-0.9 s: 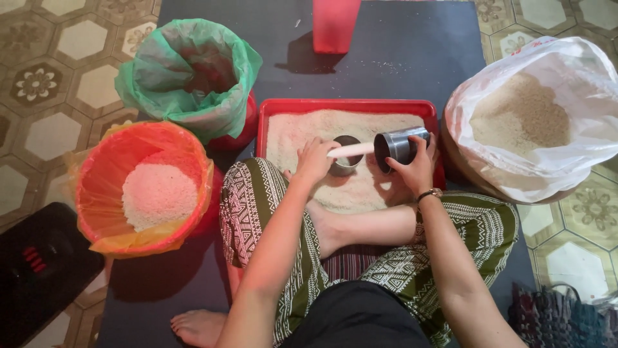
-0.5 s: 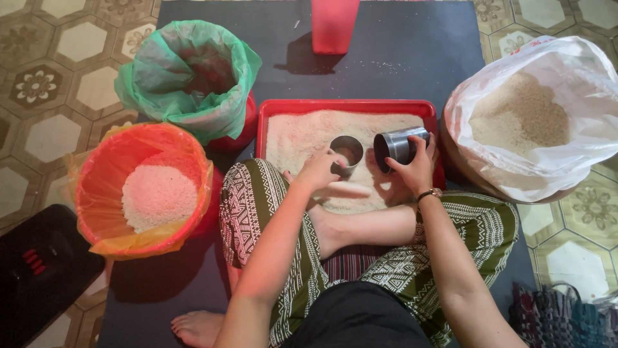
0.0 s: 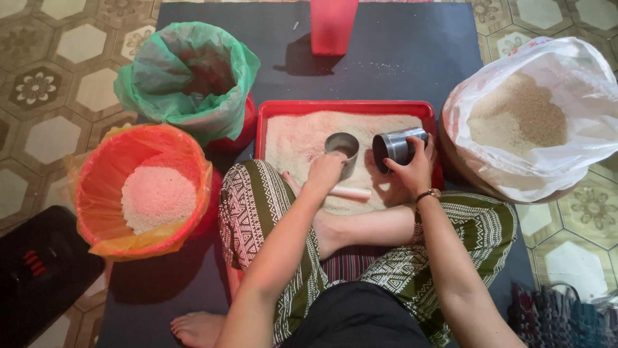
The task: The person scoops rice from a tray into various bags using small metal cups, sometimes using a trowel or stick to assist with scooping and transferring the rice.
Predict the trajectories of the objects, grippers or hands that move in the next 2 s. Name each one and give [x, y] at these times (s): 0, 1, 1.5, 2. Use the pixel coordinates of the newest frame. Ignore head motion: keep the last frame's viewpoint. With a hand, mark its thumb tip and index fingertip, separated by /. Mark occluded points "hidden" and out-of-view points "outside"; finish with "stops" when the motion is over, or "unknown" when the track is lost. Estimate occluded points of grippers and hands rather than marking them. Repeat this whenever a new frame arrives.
small metal cup: [341, 154] [125, 169] [203, 125] [309, 151]
left hand: [342, 163]/[345, 164] [111, 200]/[119, 183] [167, 148]/[180, 148] [316, 151]/[310, 151]

